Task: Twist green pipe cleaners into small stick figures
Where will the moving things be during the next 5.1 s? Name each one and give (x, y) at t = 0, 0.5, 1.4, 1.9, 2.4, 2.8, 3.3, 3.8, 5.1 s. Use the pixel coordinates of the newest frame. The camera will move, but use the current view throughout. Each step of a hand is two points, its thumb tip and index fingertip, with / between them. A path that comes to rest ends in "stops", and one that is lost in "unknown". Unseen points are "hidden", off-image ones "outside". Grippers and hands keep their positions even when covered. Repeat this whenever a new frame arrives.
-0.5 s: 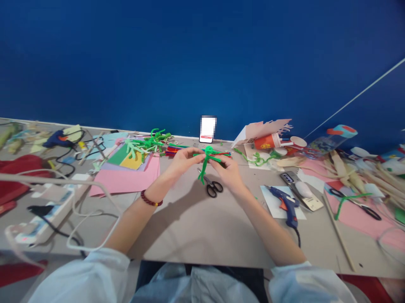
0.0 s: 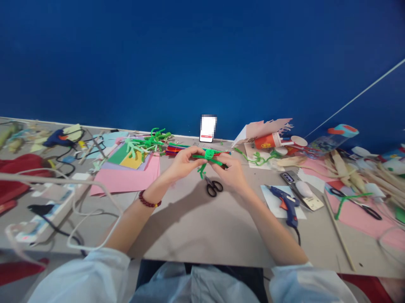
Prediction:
left hand: (208, 162)/(207, 157) (209, 159)/(207, 157) (207, 158)/(204, 164) (206, 161)/(205, 161) (205, 159)/(207, 152) (209, 163)/(204, 171) (205, 164)/(206, 165) (208, 166)/(210, 168) (208, 163)/(206, 165)
right hand: (212, 162)/(206, 162) (211, 159)/(211, 163) (211, 166)/(206, 162) (210, 159)/(210, 165) (217, 157)/(213, 159) (214, 170)/(207, 167) (211, 168)/(208, 166) (210, 161)/(211, 167) (213, 169)/(206, 166)

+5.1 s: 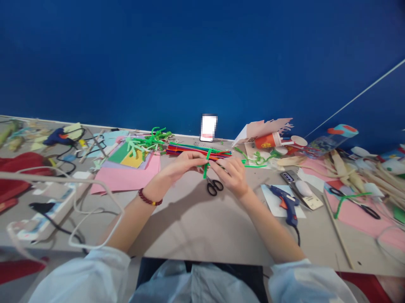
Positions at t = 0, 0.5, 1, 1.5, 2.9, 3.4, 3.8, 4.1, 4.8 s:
green pipe cleaner stick figure: (207, 161) (207, 159) (205, 158) (207, 156) (203, 154) (215, 153) (215, 156) (212, 156) (209, 159)
left hand: (209, 162)/(207, 164) (207, 164)/(207, 162) (210, 164)/(208, 161) (210, 160)/(208, 158) (206, 156)/(203, 159) (212, 161)/(211, 150) (217, 162)/(212, 159) (214, 160)/(209, 160) (215, 163)/(208, 167)
right hand: (214, 168)/(207, 165) (212, 162)/(209, 163) (213, 163)/(207, 161) (216, 163)/(209, 160) (215, 166)/(213, 156) (220, 157)/(220, 157) (220, 157)/(222, 159) (213, 157)/(216, 159) (214, 164)/(211, 162)

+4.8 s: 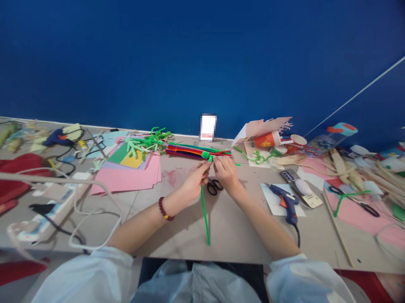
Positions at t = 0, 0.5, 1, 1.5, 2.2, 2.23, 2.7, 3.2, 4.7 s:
left hand: (215, 162)/(208, 167) (210, 158)/(205, 159) (211, 159)/(209, 163) (212, 161)/(211, 162) (212, 161)/(208, 164) (212, 160)/(208, 163) (213, 161)/(205, 164) (212, 157)/(206, 160) (216, 161)/(213, 161)
right hand: (214, 163)/(211, 161) (211, 161)/(209, 159) (211, 158)/(212, 166) (215, 159)/(217, 166) (212, 159)/(214, 168) (212, 159)/(214, 168) (213, 163)/(208, 162) (210, 159)/(209, 165) (218, 161)/(217, 167)

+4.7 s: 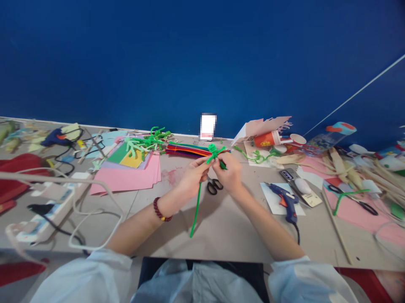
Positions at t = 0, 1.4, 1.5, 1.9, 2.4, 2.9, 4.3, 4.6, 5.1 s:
green pipe cleaner stick figure: (214, 156) (213, 155) (213, 155) (215, 156) (214, 154) (208, 166) (212, 156) (212, 155) (207, 166)
left hand: (216, 160)/(213, 160) (213, 157)/(209, 161) (213, 158)/(209, 160) (215, 165)/(214, 161) (213, 160)/(212, 157) (209, 168)/(208, 169) (210, 166)/(215, 163) (211, 164)/(214, 163) (211, 164)/(208, 166)
right hand: (217, 160)/(217, 166) (214, 156)/(213, 155) (215, 156)/(214, 155) (215, 155)/(216, 156) (213, 158)/(214, 154) (217, 165)/(210, 163) (216, 160)/(219, 160) (218, 159)/(220, 162) (212, 169)/(214, 170)

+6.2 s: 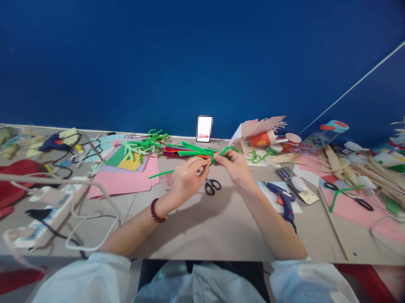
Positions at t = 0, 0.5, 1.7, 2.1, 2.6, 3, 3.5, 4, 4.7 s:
green pipe cleaner stick figure: (209, 154) (205, 164) (208, 157) (205, 175) (209, 157) (208, 155) (205, 173) (212, 157) (208, 158)
left hand: (207, 165)/(210, 164) (205, 163)/(203, 163) (207, 161)/(208, 162) (202, 168)/(200, 170) (202, 164)/(201, 168) (207, 158)/(205, 161) (201, 167)/(202, 170) (205, 162)/(205, 163) (205, 170)/(210, 166)
right hand: (214, 155)/(216, 158) (208, 167)/(211, 168) (212, 157)/(215, 159) (208, 176)/(212, 177) (211, 158)/(215, 163) (212, 156)/(215, 159) (210, 173)/(213, 177) (215, 155)/(218, 158) (212, 158)/(213, 162)

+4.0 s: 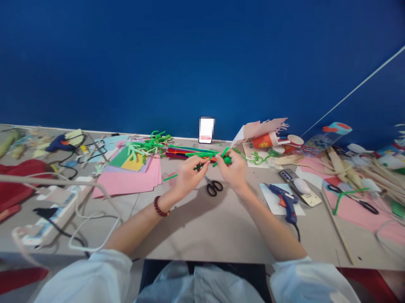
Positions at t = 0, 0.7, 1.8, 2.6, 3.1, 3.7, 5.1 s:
green pipe cleaner stick figure: (215, 158) (211, 159) (215, 161) (208, 161) (206, 179) (216, 159) (221, 156)
left hand: (207, 163)/(208, 164) (207, 171)/(212, 168) (202, 166)/(201, 169) (209, 165)/(210, 169) (203, 167)/(203, 169) (206, 166)/(204, 172) (208, 162)/(209, 162)
right hand: (218, 156)/(220, 160) (214, 159)/(216, 164) (216, 163)/(220, 167) (213, 161)/(216, 162) (211, 179)/(216, 181) (217, 157)/(220, 161) (223, 155)/(227, 160)

